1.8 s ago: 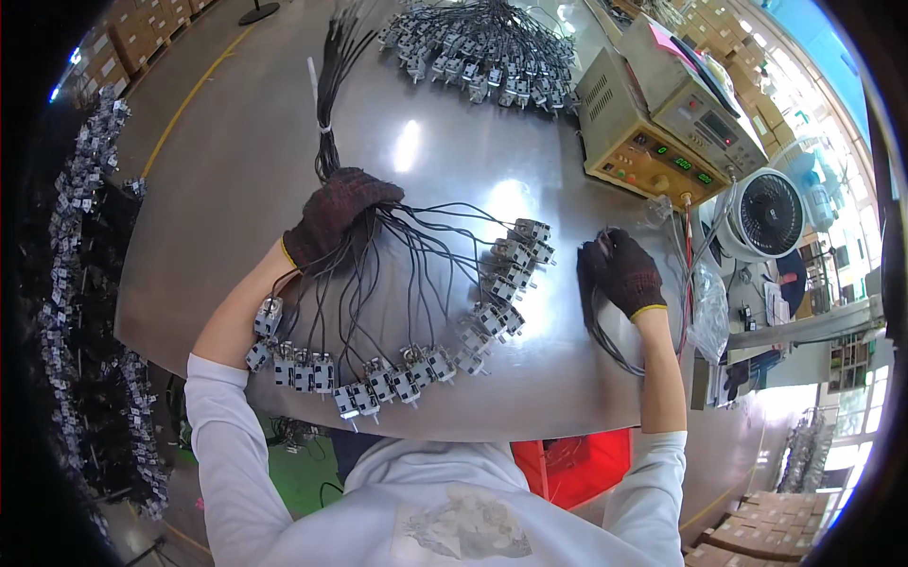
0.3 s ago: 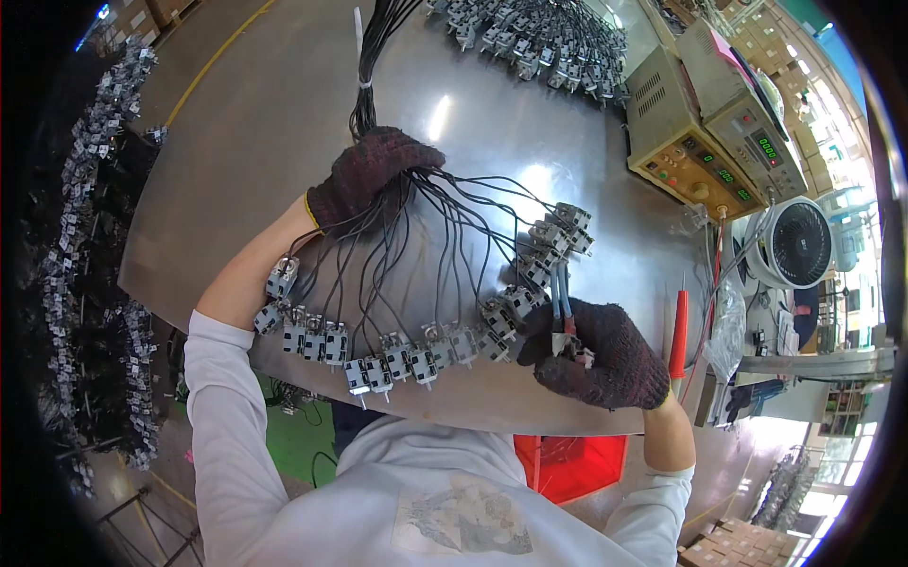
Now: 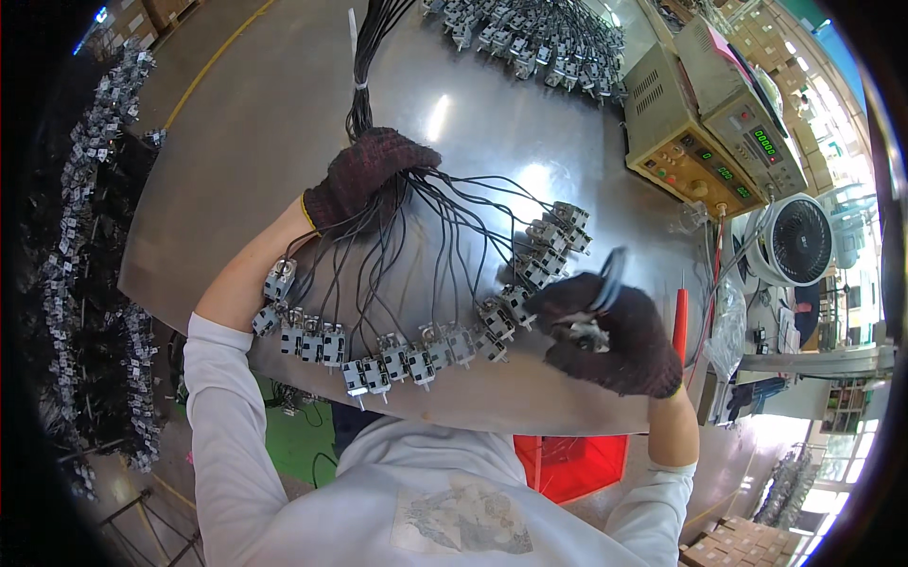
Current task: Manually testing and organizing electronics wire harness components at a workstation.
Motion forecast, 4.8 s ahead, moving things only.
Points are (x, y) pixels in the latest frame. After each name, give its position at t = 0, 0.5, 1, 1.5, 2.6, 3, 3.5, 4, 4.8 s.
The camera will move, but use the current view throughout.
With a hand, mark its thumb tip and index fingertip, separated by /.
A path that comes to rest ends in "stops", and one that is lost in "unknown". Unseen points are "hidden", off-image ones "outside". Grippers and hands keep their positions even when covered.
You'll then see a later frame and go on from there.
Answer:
test connector with gray-blue cables: (585, 326) (647, 219) (620, 205) (650, 234) (639, 258) (611, 253) (611, 250) (597, 276) (642, 274)
right hand: (555, 359)/(549, 302) (626, 216)/(621, 199) (600, 220)/(596, 184) (623, 227)/(617, 205) (602, 249)/(598, 222) (579, 258)/(580, 231) (583, 255)/(578, 226) (568, 277)/(571, 246) (599, 265)/(596, 241)

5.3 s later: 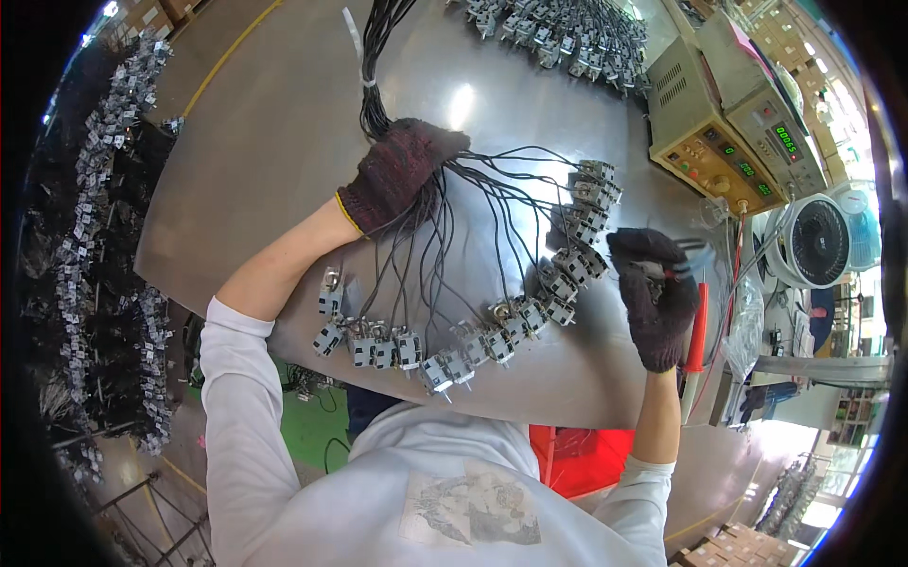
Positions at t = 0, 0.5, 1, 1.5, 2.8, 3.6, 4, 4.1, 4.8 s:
test connector with gray-blue cables: (657, 268) (650, 270) (631, 266) (632, 277) (611, 320) (626, 348) (603, 339) (615, 343) (594, 318)
left hand: (428, 160)/(461, 137) (432, 157)/(461, 137) (434, 157)/(461, 139) (433, 157)/(461, 138) (446, 155)/(465, 137) (447, 155)/(467, 137) (443, 159)/(463, 140) (443, 159)/(463, 140) (432, 164)/(466, 142)
right hand: (620, 269)/(626, 238) (617, 267)/(619, 238) (601, 266)/(605, 235) (601, 271)/(603, 240) (576, 329)/(579, 286) (581, 336)/(588, 299) (573, 330)/(583, 299) (574, 328)/(586, 298) (555, 335)/(586, 280)

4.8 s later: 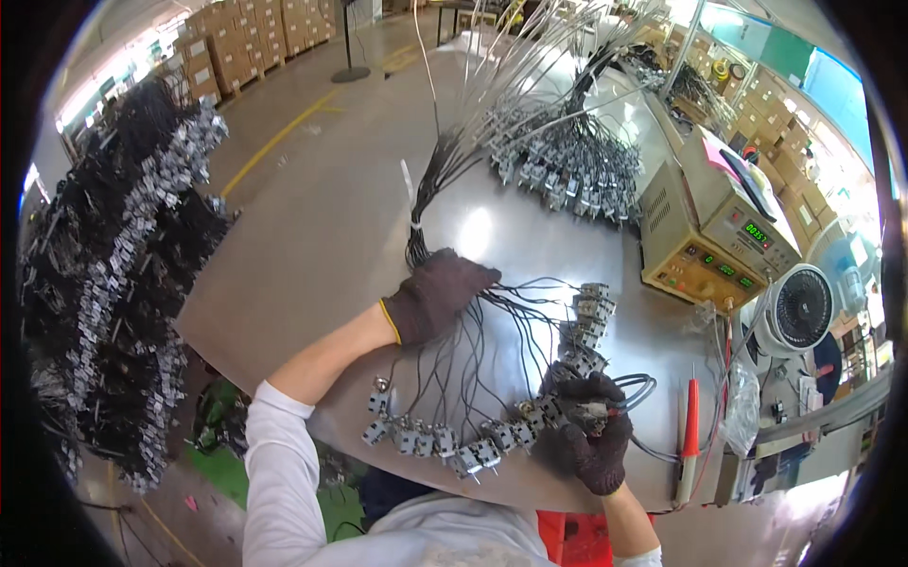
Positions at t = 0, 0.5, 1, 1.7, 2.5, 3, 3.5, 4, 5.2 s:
tied bundle of black wires with metal switches: (490, 333) (483, 313) (475, 309) (499, 284) (501, 286) (501, 281) (494, 282) (486, 287) hidden
test connector with gray-blue cables: (593, 411) (593, 404) (595, 393) (598, 363) (593, 358) (591, 355) (583, 350) (586, 360) (634, 378)
left hand: (465, 294)/(492, 278) (455, 452)/(518, 437) (473, 463)/(542, 440) (480, 441)/(513, 360) (482, 440)/(520, 364) (480, 438)/(489, 366) (483, 439)/(469, 369) (474, 443)/(468, 378) unknown
right hand: (562, 426)/(585, 383) (560, 408)/(572, 379) (570, 397)/(581, 367) (564, 377)/(590, 330) (563, 366)/(581, 326) (570, 364)/(571, 338) (559, 361)/(568, 329) (559, 369)/(570, 337) (609, 364)/(604, 349)

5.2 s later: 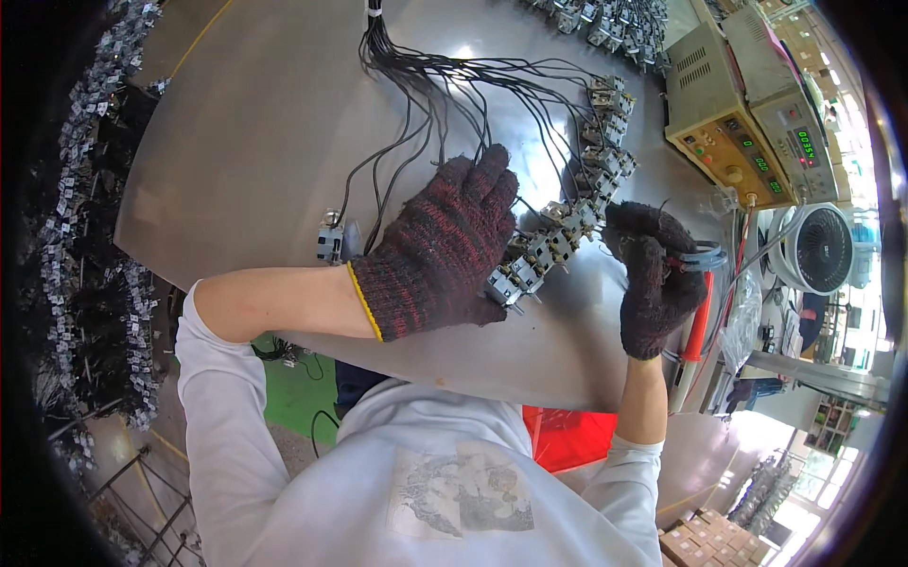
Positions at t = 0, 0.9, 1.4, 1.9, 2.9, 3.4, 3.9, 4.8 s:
tied bundle of black wires with metal switches: hidden (484, 121) (486, 123) (486, 123) (505, 99) (485, 108) (498, 101) (502, 96)
test connector with gray-blue cables: (667, 262) (639, 245) (634, 255) (613, 272) (583, 261) (539, 251) (592, 229) (632, 224)
right hand: (638, 235)/(631, 213) (615, 237)/(614, 207) (609, 251)/(609, 210) (592, 269)/(593, 235) (534, 269)/(536, 230) (499, 263)/(516, 217) (556, 235)/(563, 199) (597, 236)/(597, 194)

